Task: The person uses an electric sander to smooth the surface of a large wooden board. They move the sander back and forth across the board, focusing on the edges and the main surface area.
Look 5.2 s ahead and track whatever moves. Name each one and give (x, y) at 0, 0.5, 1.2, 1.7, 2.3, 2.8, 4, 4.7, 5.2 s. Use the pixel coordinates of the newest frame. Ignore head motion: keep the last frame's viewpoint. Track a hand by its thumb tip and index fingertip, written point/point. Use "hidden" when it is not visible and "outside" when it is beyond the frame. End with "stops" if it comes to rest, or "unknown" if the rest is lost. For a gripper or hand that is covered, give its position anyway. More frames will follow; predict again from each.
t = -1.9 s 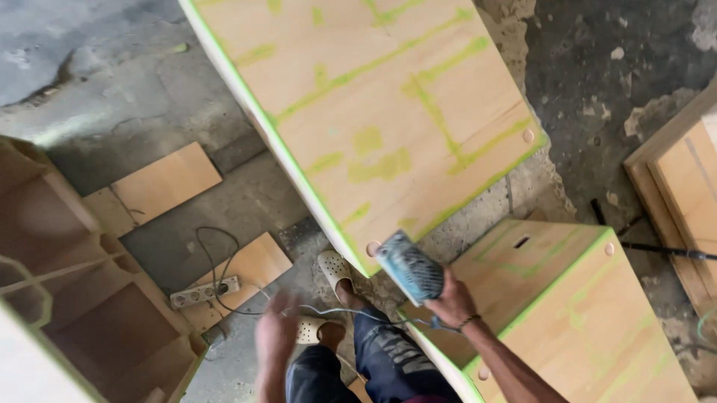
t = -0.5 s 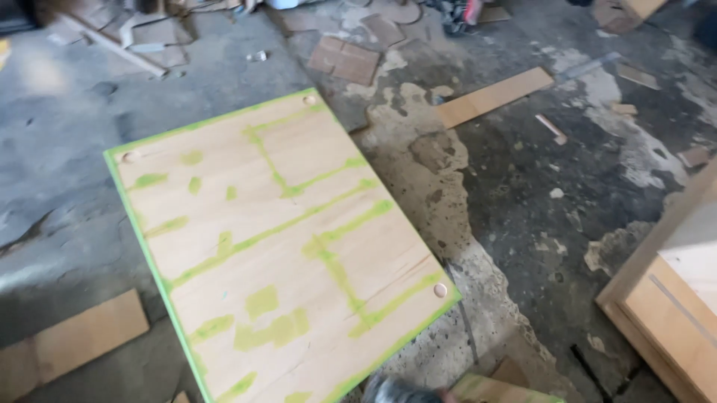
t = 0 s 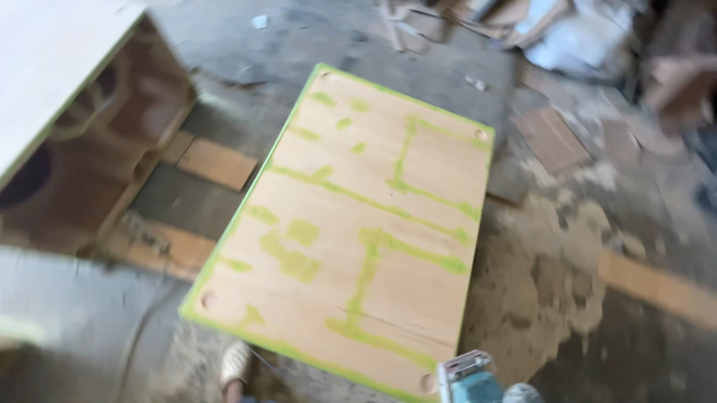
blue and black electric sander: hidden (496, 360) (422, 390) (411, 371) (360, 366) (444, 373) (374, 354) (437, 335) (449, 330)

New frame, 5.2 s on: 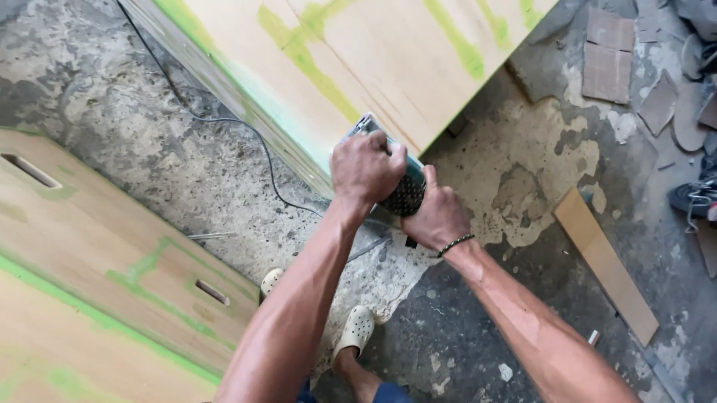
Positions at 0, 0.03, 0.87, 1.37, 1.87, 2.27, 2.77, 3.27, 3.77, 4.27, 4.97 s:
blue and black electric sander: (401, 187) (402, 185) (343, 193) (352, 195) (360, 197) (371, 163) (403, 183) (374, 158) (392, 168) (411, 186) (407, 201)
left hand: (398, 148)/(385, 154) (399, 149)/(386, 155) (345, 151)/(331, 160) unknown
right hand: (406, 211)/(413, 181) (406, 212)/(413, 182) (356, 221)/(366, 192) unknown

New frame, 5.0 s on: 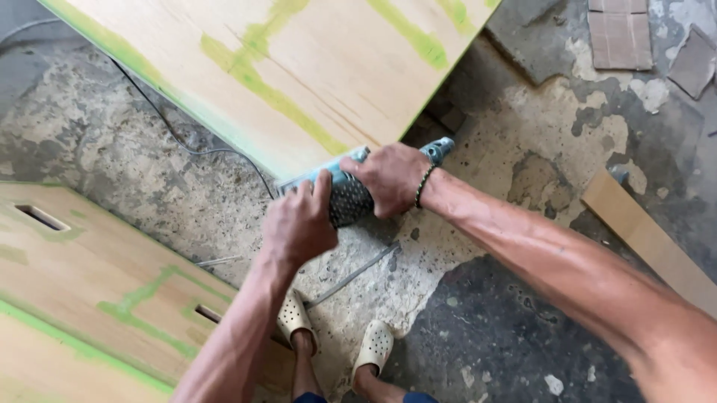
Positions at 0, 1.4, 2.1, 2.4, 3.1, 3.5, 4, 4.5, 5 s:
blue and black electric sander: (347, 196) (347, 201) (200, 90) (184, 74) (270, 135) (206, 92) (349, 205) (168, 36) (284, 149)
left hand: (316, 216)/(324, 173) (313, 219)/(335, 174) (166, 104)/(197, 62) (184, 32)/(178, 45) (254, 94)/(254, 106) (194, 48)/(197, 58) (338, 160)/(335, 179) outside/(156, 1) (275, 103)/(273, 119)
right hand: (384, 189)/(349, 157) (383, 211)/(362, 175) (212, 116)/(222, 78) (181, 101)/(200, 69) (256, 160)/(269, 138) (192, 123)/(211, 98) (355, 237)/(362, 206) (172, 73)/(185, 52) (274, 180)/(285, 152)

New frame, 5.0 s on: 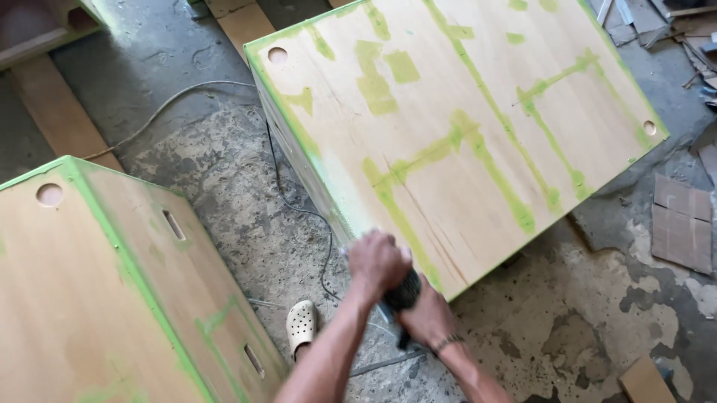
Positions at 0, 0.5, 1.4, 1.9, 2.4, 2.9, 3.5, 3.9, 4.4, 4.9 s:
blue and black electric sander: (400, 289) (372, 225) (434, 311) (424, 268) (416, 262) (385, 219) (382, 206) (391, 197) (379, 188) (387, 244)
left hand: (405, 254)/(394, 257) (371, 193)/(363, 197) (435, 272)/(427, 287) (437, 239)/(428, 242) (425, 237)/(417, 239) (386, 187)/(381, 190) (383, 167)/(375, 170) (376, 185)/(374, 190) (343, 182)/(350, 173) (372, 216)/(364, 210)
right hand: (392, 316)/(400, 291) (369, 243)/(373, 228) (436, 335)/(439, 316) (428, 298)/(431, 291) (417, 288)/(421, 280) (381, 243)/(389, 233) (378, 227)/(387, 217) (370, 201)/(409, 210) (381, 216)/(401, 163) (385, 260)/(410, 228)

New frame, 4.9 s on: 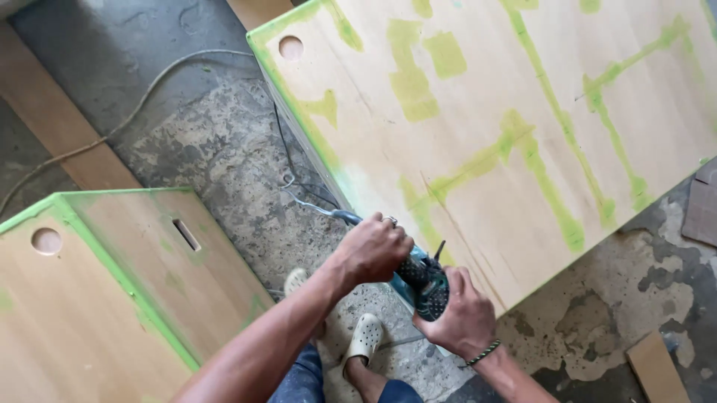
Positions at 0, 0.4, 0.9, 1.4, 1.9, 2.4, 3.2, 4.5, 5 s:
blue and black electric sander: (417, 280) (328, 157) (349, 208) (307, 129) (326, 131) (323, 121) (322, 133) (317, 134) (397, 211)
left hand: (399, 246)/(389, 238) (298, 148)/(303, 141) (322, 192)/(318, 187) (283, 114)/(279, 100) (301, 117)/(305, 101) (295, 100)/(300, 90) (300, 118)/(304, 110) (291, 119)/(292, 110) (372, 200)/(374, 185)
right hand: (415, 297)/(442, 260) (319, 187)/(348, 147) (334, 225)/(365, 185) (290, 147)/(332, 106) (308, 156)/(347, 117) (304, 140)/(341, 98) (306, 155)/(345, 116) (298, 156)/(336, 117) (379, 233)/(407, 189)

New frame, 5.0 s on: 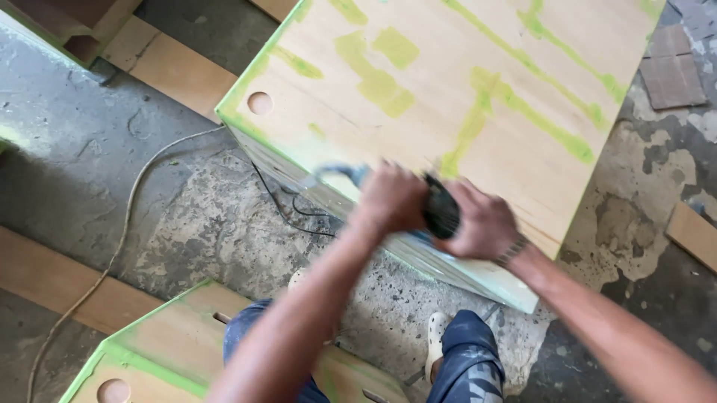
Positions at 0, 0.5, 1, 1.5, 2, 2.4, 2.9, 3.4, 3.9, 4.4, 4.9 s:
blue and black electric sander: (436, 209) (328, 162) (316, 141) (430, 213) (208, 83) (395, 186) (335, 155) (244, 97) (377, 172) (267, 74) (261, 73)
left hand: (407, 208)/(401, 194) (298, 163)/(285, 149) (308, 129)/(269, 136) (417, 189)/(387, 197) (194, 102)/(185, 90) (363, 189)/(362, 176) (330, 138)/(289, 143) (231, 92)/(199, 86) (372, 150)/(342, 156) (234, 46)/(222, 57) (241, 55)/(218, 60)
right hand: (429, 235)/(438, 186) (336, 190)/(332, 134) (316, 158)/(326, 110) (422, 228)/(438, 182) (207, 116)/(226, 59) (375, 209)/(391, 156) (323, 174)/(341, 116) (231, 122)/(247, 60) (365, 195)/(384, 138) (254, 92)/(266, 44) (249, 88)/(261, 41)

